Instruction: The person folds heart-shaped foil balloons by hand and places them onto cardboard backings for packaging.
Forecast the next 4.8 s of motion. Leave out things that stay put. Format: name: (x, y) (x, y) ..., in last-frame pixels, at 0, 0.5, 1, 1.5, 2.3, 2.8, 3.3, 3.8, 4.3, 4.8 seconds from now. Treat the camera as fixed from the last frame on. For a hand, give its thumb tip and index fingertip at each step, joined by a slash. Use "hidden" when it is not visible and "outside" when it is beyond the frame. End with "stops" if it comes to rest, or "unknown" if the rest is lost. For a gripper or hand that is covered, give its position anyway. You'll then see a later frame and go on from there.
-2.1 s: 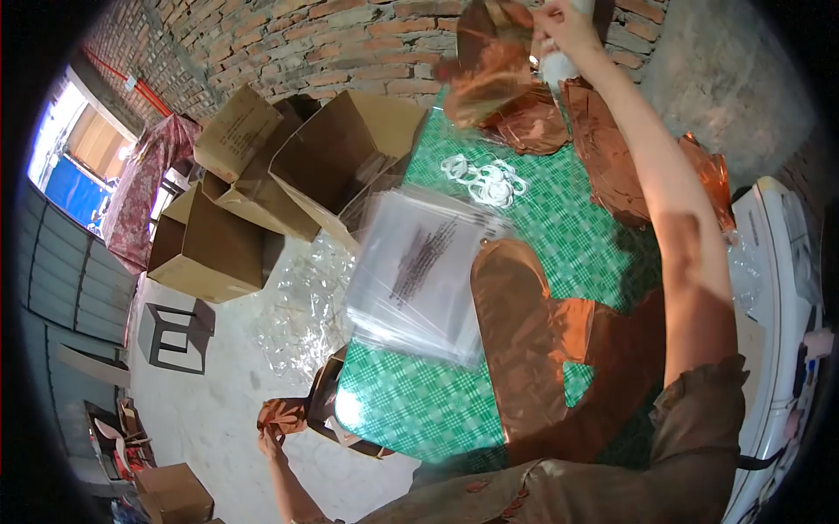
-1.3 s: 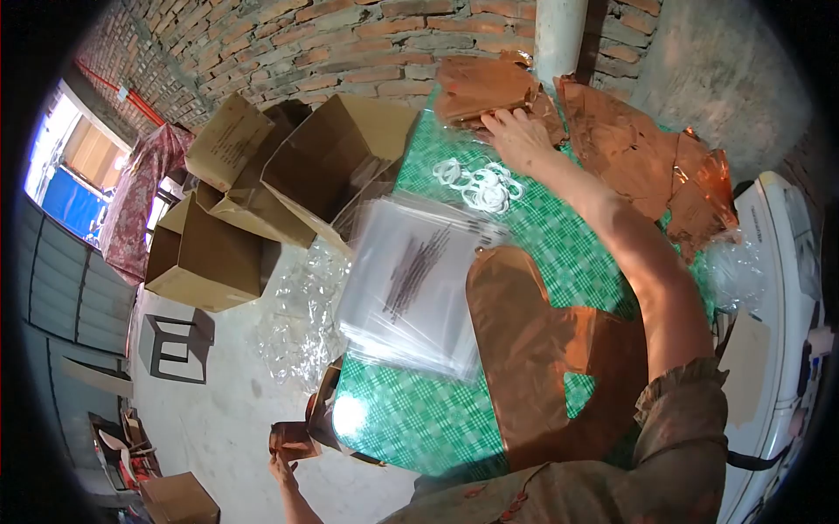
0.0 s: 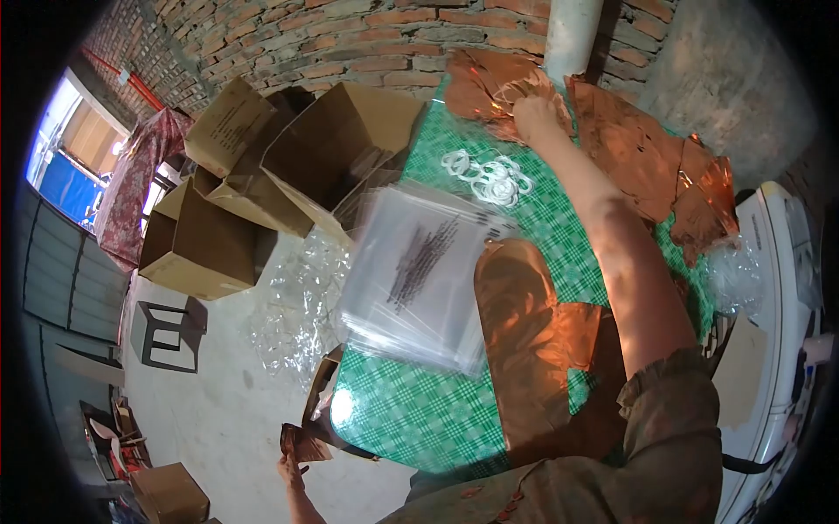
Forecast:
copper foil number balloon: (304, 444) (306, 441) (275, 416) (246, 372) hidden hidden outside outside hidden outside
crinkled copper foil balloon: (498, 89) (508, 95) (507, 99) (543, 157) stops
left hand: (287, 446)/(293, 448) (287, 442)/(292, 443) (259, 419)/(262, 418) (200, 348)/(214, 322) unknown
right hand: (520, 116)/(523, 112) (529, 154)/(527, 154) (518, 167)/(524, 153) (536, 264)/(524, 193) unknown

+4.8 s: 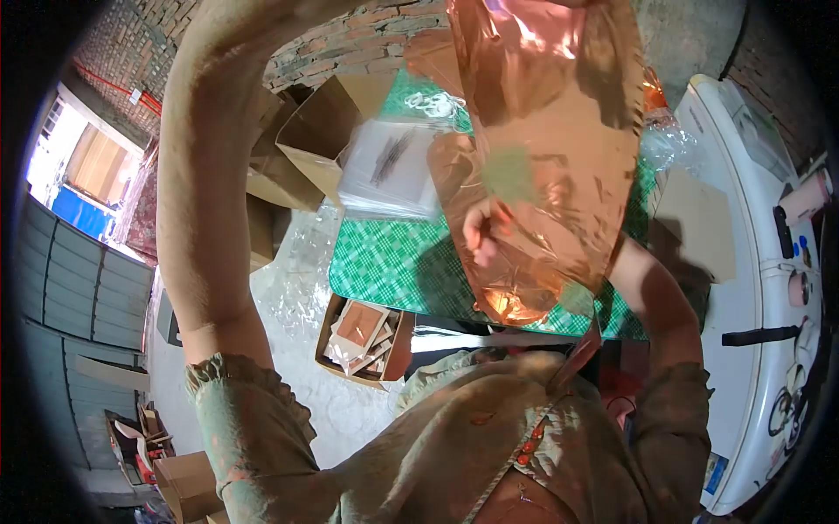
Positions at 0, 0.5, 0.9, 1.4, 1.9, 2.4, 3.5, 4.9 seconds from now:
copper foil number balloon: (551, 164) (464, 207) (472, 273) (475, 267) (468, 271) (501, 266) (536, 239) (537, 233)
left hand: outside (323, 256)/(351, 188) (437, 248)/(444, 218) (428, 265)/(423, 275) (395, 261)/(383, 272) (432, 285)/(434, 296) (491, 315)/(482, 325) (478, 130)/(483, 124)
right hand: (507, 199)/(476, 235) (560, 184)/(555, 189) (500, 231)/(518, 227) (514, 217)/(532, 219) (557, 257)/(559, 250) (573, 193)/(575, 196) (544, 145)/(553, 145) (522, 149)/(522, 150)

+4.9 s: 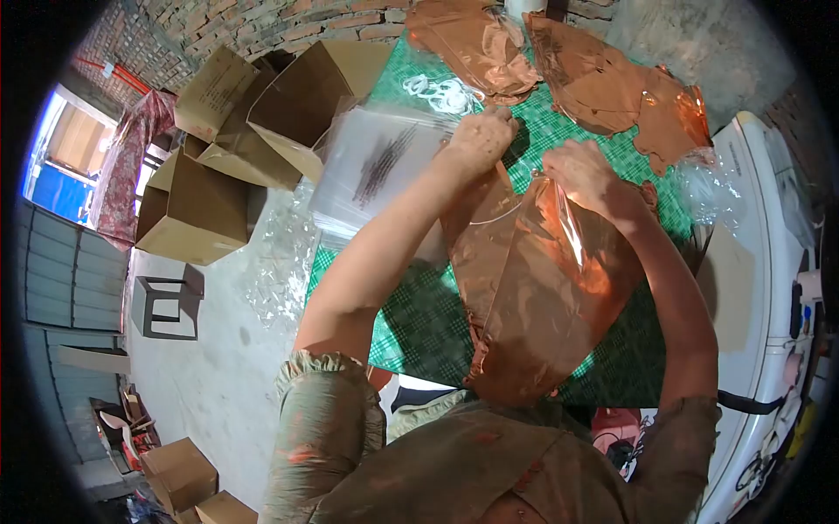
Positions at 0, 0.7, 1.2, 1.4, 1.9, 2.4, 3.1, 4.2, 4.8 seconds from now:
copper foil number balloon: (557, 282) (554, 285) (555, 282) (556, 281) (557, 280) (559, 279) (557, 278) (540, 300) (544, 297)
white ribbon bundle: (452, 100) (439, 91) (447, 91) (444, 92) (449, 93) (437, 98) (383, 157) (380, 167) (380, 167)
left hand: (499, 138)/(507, 131) outside outside outside (441, 94)/(438, 78) (429, 70)/(426, 70) (348, 129)/(345, 125) (463, 344)/(476, 323) (470, 357)/(480, 333)

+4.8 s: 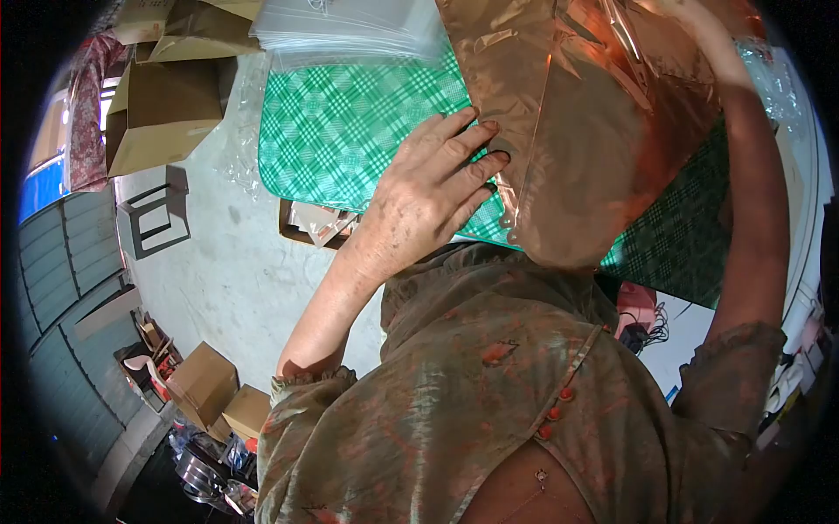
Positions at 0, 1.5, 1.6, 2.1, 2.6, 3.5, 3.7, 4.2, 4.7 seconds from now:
copper foil number balloon: (596, 118) (603, 115) (601, 115) (603, 115) (599, 119) (611, 103) (598, 99) stops
left hand: (486, 194)/(503, 158) (506, 219)/(519, 172) (503, 218)/(520, 173) (502, 220)/(520, 177) (505, 223)/(519, 180) (609, 189)/(646, 106) (621, 134)/(629, 52) (612, 137)/(615, 66) (619, 141)/(620, 60)
right hand: outside outside outside outside outside (571, 108)/(582, 42) (573, 100)/(583, 42) (658, 54)/(670, 23) (718, 13)/(720, 1)

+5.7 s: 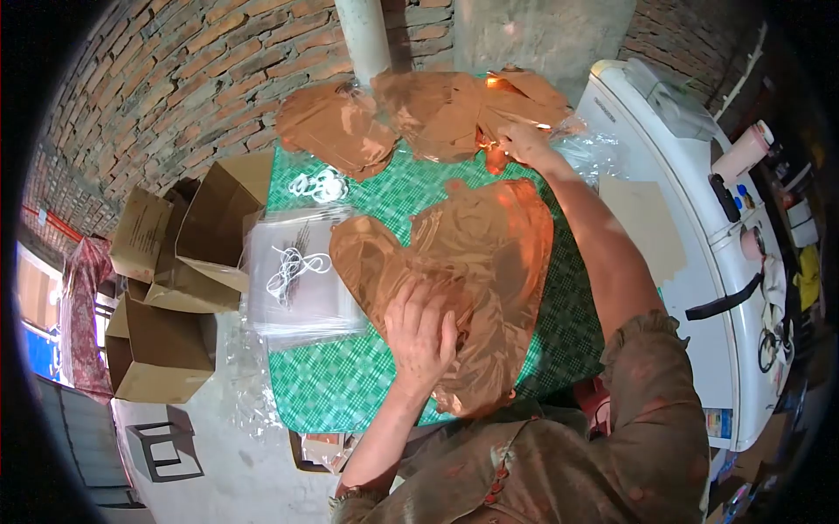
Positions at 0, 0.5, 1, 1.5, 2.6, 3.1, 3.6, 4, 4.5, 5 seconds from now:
copper foil balloon with narrow valve tab: (522, 115) (523, 114) (521, 109) (510, 115) (503, 110) (455, 41) (254, 63) (228, 126) (341, 181) (333, 437)
left hand: (446, 314)/(443, 297) (467, 194)/(465, 167) (489, 120)/(478, 122) (457, 102)/(460, 114) (474, 123)/(468, 120) (403, 20)/(407, 27) (117, 54)/(124, 45) (132, 57)/(163, 47) unknown
right hand: (502, 144)/(509, 143) (502, 121)/(506, 122) (504, 112)/(509, 109) (522, 146)/(514, 147) (491, 130)/(491, 115) (487, 129)/(494, 120) (486, 119)/(490, 114) (469, 95)/(471, 85) (388, 91)/(347, 133) (440, 315)/(424, 298)

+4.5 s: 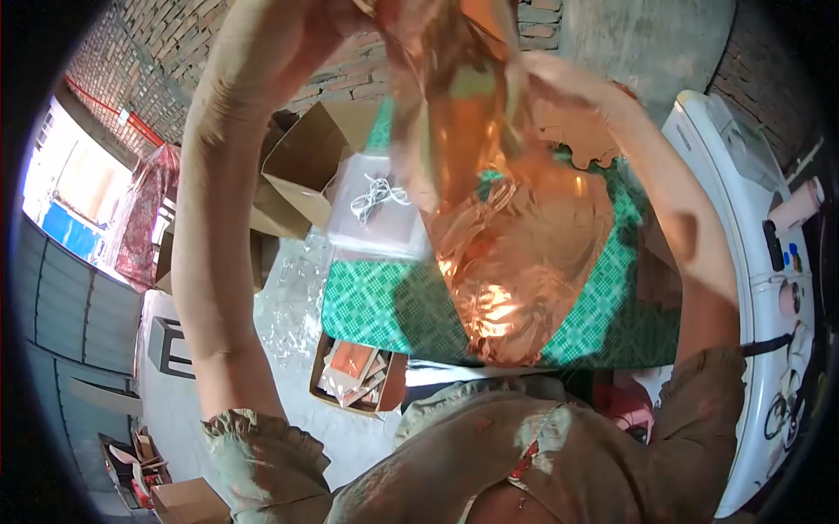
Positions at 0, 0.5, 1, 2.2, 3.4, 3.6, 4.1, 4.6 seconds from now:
copper foil balloon with narrow valve tab: (459, 98) (392, 275) (526, 299) (520, 284) (518, 284) (518, 281) (522, 271) (524, 268)
left hand: outside (225, 263)/(294, 221) (448, 368)/(464, 348) (463, 360)/(462, 342) (470, 360)/(471, 345) stops
right hand: (498, 57)/(462, 82) (500, 239)/(491, 225) (559, 197)/(561, 190) (525, 173)/(527, 174) (513, 175)/(516, 174) (514, 175)/(515, 173) (502, 172)/(504, 168) (495, 178)/(500, 174)

